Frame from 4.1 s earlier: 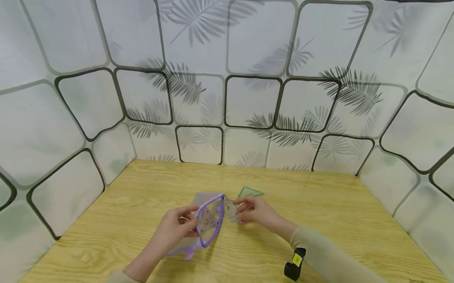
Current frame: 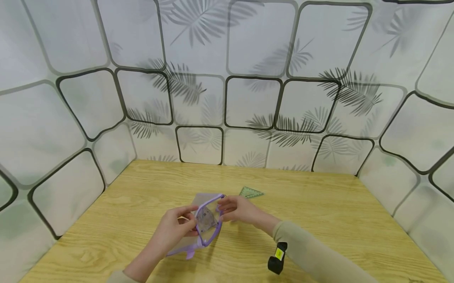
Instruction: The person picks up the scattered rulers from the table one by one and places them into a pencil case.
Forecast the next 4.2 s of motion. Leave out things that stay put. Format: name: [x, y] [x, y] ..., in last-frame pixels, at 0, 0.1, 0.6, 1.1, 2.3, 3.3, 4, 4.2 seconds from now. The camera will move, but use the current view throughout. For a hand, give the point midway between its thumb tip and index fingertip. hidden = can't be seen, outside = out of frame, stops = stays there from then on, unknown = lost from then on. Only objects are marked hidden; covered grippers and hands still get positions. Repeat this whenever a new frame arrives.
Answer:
right hand: [219, 210] [220, 209] [223, 206] [225, 202] [232, 190] [240, 181] [244, 181] [245, 183]

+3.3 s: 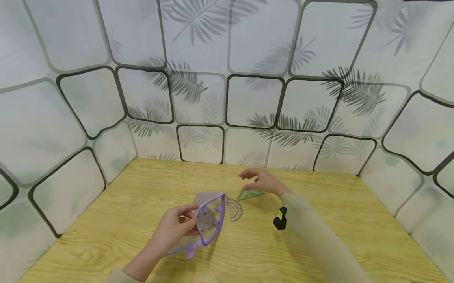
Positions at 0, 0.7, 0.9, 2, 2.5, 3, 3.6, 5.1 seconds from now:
purple mesh pencil case: [201, 224] [203, 224] [202, 224] [203, 224] [203, 224] [203, 224] [201, 224] [192, 219]
left hand: [198, 214] [199, 214] [199, 214] [198, 215] [199, 214] [199, 214] [196, 215] [183, 209]
right hand: [241, 181] [245, 181] [246, 182] [247, 190] [247, 190] [248, 190] stops

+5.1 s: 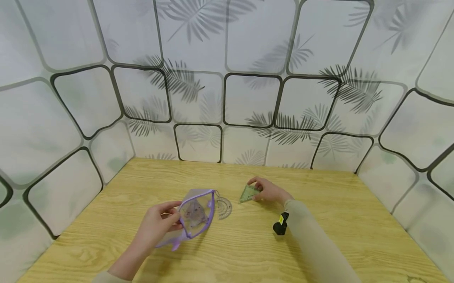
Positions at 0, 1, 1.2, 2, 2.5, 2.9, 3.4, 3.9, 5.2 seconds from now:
green triangle ruler: [248, 193] [247, 193] [247, 194] [246, 194] [244, 193] [241, 194] [240, 196] [238, 198] [224, 204]
right hand: [249, 191] [252, 189] [252, 189] [252, 189] [250, 190] [248, 191] [246, 193] [244, 196] [231, 200]

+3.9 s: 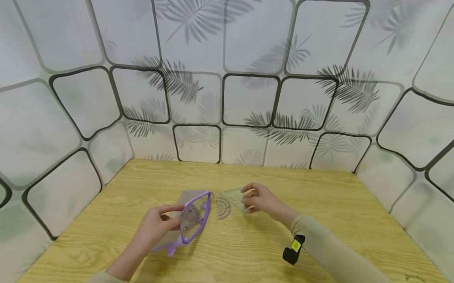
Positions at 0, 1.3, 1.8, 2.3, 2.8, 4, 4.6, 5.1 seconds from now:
green triangle ruler: [236, 198] [223, 204] [219, 204] [213, 203] [207, 205] [197, 208] [195, 209] [193, 210]
right hand: [242, 196] [230, 200] [225, 199] [219, 199] [214, 199] [203, 202] [202, 203] [207, 201]

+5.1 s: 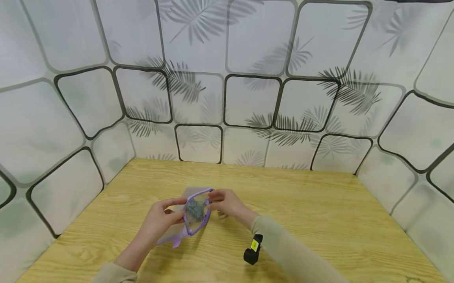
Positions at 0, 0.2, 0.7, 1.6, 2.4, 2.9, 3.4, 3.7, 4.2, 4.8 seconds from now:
clear protractor: [223, 215] [223, 215] [223, 215] [223, 215] [223, 215] [224, 207] [224, 206] [225, 206] [227, 205] [229, 203]
right hand: [208, 201] [209, 200] [214, 198] [218, 196] [220, 201] [220, 204] [220, 206] [222, 206] [223, 204] [226, 201]

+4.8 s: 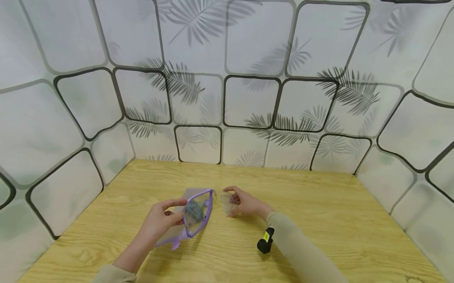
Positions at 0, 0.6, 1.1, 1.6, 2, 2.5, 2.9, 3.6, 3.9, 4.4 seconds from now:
clear protractor: [229, 204] [228, 202] [227, 201] [226, 200] [225, 200] [224, 201] [222, 202] [219, 204] [217, 205] [213, 206]

